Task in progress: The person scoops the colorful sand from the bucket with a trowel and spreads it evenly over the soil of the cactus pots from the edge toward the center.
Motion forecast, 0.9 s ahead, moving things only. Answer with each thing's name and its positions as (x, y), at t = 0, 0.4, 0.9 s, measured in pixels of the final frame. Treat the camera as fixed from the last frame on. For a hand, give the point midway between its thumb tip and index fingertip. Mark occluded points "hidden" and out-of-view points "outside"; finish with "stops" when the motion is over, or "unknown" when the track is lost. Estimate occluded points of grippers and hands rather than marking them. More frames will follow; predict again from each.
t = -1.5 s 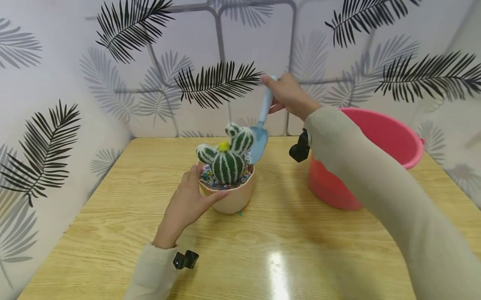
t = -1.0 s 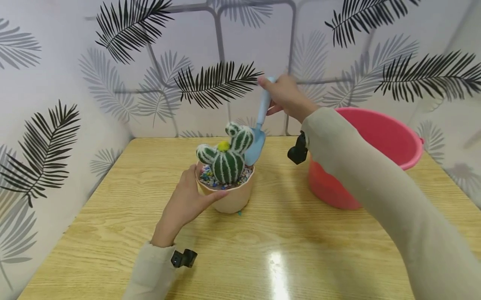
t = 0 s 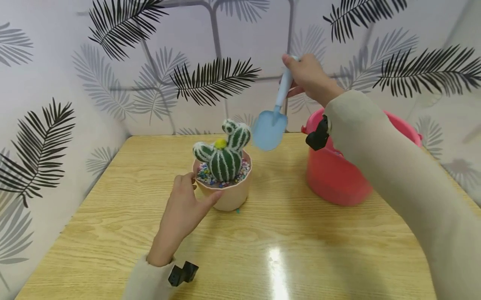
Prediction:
light blue trowel: (277, 111) (298, 101) hidden
left hand: (213, 180) (226, 185) unknown
right hand: (282, 71) (307, 59) unknown

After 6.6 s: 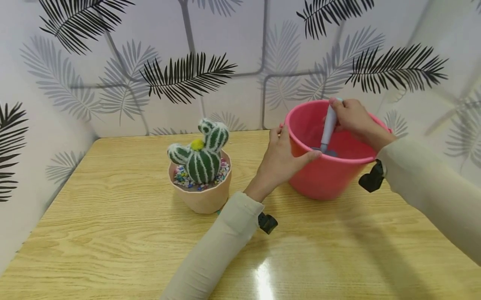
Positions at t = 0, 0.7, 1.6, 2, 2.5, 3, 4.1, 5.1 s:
light blue trowel: (325, 142) (338, 134) (345, 127) (350, 121) (347, 112) (327, 110) (290, 114) (264, 127)
left hand: (301, 135) (300, 136) (300, 137) (299, 138) (300, 140) (284, 145) (257, 156) (227, 168)
right hand: (323, 109) (340, 100) (354, 94) (359, 86) (356, 77) (336, 77) (299, 82) (274, 95)

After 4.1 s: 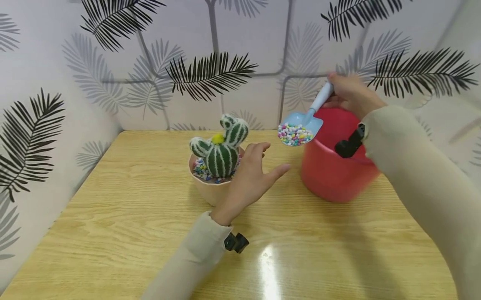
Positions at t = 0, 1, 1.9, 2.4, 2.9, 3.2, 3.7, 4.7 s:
light blue trowel: (310, 115) (283, 126) (271, 130) (267, 132) stops
left hand: (276, 154) (247, 164) (209, 167) (209, 166) (213, 172) (204, 175) (212, 170) (208, 164)
right hand: (320, 83) (295, 95) (284, 99) (278, 101) stops

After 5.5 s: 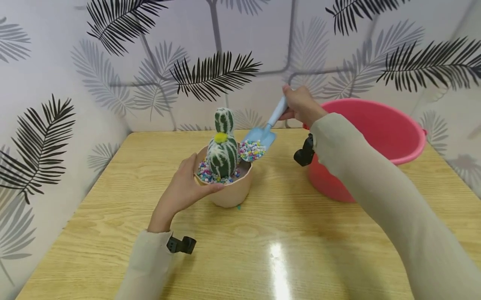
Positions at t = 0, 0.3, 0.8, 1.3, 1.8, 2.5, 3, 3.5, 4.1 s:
light blue trowel: (267, 128) (264, 126) (261, 121) (261, 118) (259, 127) (269, 118) (290, 110) (316, 102) (366, 104)
left hand: (213, 167) (212, 167) (214, 166) (215, 166) (219, 165) (214, 169) (214, 174) (230, 179) (266, 180)
right hand: (283, 95) (282, 91) (273, 83) (271, 77) (266, 92) (281, 82) (307, 71) (338, 62) (394, 63)

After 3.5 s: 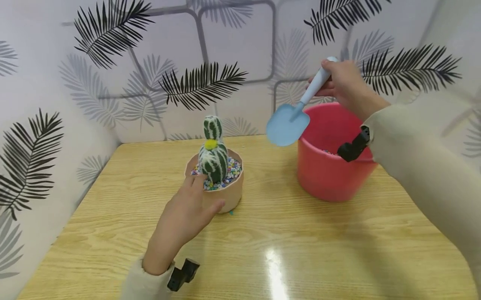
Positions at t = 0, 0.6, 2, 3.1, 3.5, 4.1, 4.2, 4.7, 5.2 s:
light blue trowel: (298, 107) (344, 107) (350, 135) (343, 138) (341, 143) (346, 147) (346, 147) (349, 143) (347, 140)
left hand: (219, 184) (253, 183) (303, 160) (309, 141) stops
right hand: (316, 70) (366, 70) (348, 105) (342, 114) (341, 115) (341, 117) (342, 118) (346, 112) (346, 109)

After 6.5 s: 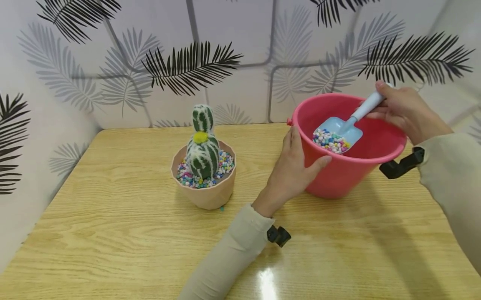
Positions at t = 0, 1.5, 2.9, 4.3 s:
light blue trowel: (351, 122) (355, 109) (280, 108) (252, 121)
left hand: (309, 139) (292, 148) (239, 162) (194, 171)
right hand: (365, 90) (368, 76) (286, 76) (259, 90)

